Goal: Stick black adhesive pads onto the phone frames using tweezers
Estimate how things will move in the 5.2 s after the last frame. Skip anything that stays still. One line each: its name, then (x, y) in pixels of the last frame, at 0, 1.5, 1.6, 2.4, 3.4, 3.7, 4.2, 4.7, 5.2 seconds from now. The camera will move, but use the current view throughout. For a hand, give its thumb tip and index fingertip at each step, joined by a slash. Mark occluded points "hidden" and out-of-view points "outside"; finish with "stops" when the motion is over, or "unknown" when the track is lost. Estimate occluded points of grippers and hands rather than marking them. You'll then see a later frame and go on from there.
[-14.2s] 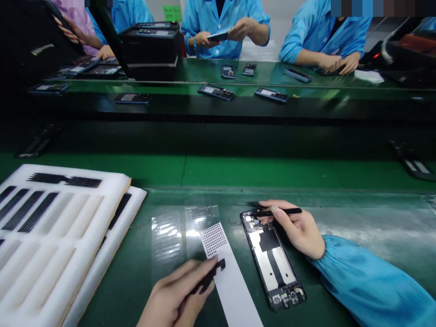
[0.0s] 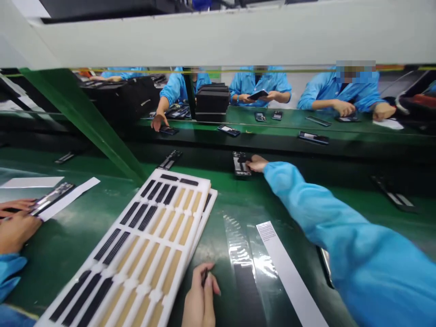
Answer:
black tweezers: hidden (268, 263) (283, 265) (291, 289) (281, 214) (280, 215) (285, 214) (289, 228) (292, 235)
thin stack of black plastic parts: (204, 276) hidden hidden (249, 285) hidden hidden hidden (259, 232) (263, 236)
left hand: (209, 275)/(210, 267) (224, 302)/(243, 273) (229, 295)/(244, 270) (257, 287)/(265, 281) (240, 245)/(255, 225) (240, 241)/(254, 221) (247, 232)/(254, 218) (266, 235)/(271, 237) (268, 238)/(276, 244)

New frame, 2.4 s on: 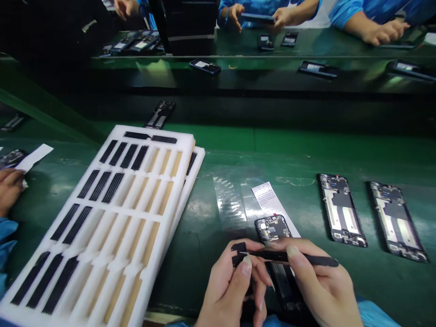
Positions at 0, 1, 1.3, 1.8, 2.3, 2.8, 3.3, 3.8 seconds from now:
black tweezers: (293, 258) (284, 171) (282, 172) (289, 171) (297, 189) (301, 197) (317, 181) (300, 193)
thin stack of black plastic parts: (240, 257) hidden hidden hidden (255, 196) (260, 200) (252, 204) (242, 207)
left hand: (250, 260)/(260, 250) (232, 209)/(250, 186) (231, 204)/(249, 182) (239, 194)/(250, 178) (264, 199)/(271, 199) (267, 203)/(277, 209) (261, 208)/(265, 197) (243, 221)/(264, 205)
right hand: (287, 249)/(269, 249) (279, 162)/(271, 172) (277, 167)/(269, 176) (284, 168)/(273, 173) (289, 184)/(277, 187) (293, 195)/(282, 193) (310, 178)/(296, 186) (295, 192)/(286, 196)

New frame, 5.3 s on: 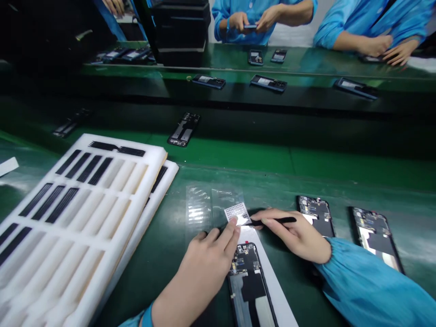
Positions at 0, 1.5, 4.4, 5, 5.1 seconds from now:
black tweezers: (271, 222) (288, 259) hidden (230, 276) (225, 272)
black and silver phone frame: (251, 288) (255, 310) (280, 168) stops
thick stack of black plastic parts: hidden outside hidden (176, 290) (175, 286)
left hand: (212, 251)/(237, 230) outside unknown
right hand: (264, 220)/(251, 220) (278, 252)/(263, 244) unknown

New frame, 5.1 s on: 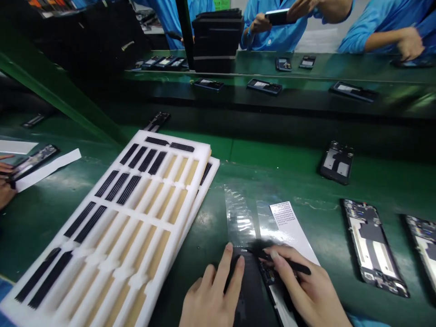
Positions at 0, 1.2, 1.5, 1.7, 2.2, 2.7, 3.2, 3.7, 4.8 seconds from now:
black tweezers: (283, 261) hidden hidden hidden hidden (305, 192) (307, 192) (316, 219) hidden
thick stack of black plastic parts: (232, 269) (254, 306) (257, 308) (259, 308) (250, 272) (260, 233) (266, 211) (277, 222) (277, 219)
left hand: (216, 285)/(240, 259) (233, 263)/(269, 282) (238, 264)/(270, 282) (245, 270)/(270, 282) (247, 255)/(253, 252) (239, 231)/(260, 207) (254, 219)/(259, 203) (256, 210)/(277, 221) (276, 227)/(274, 211)

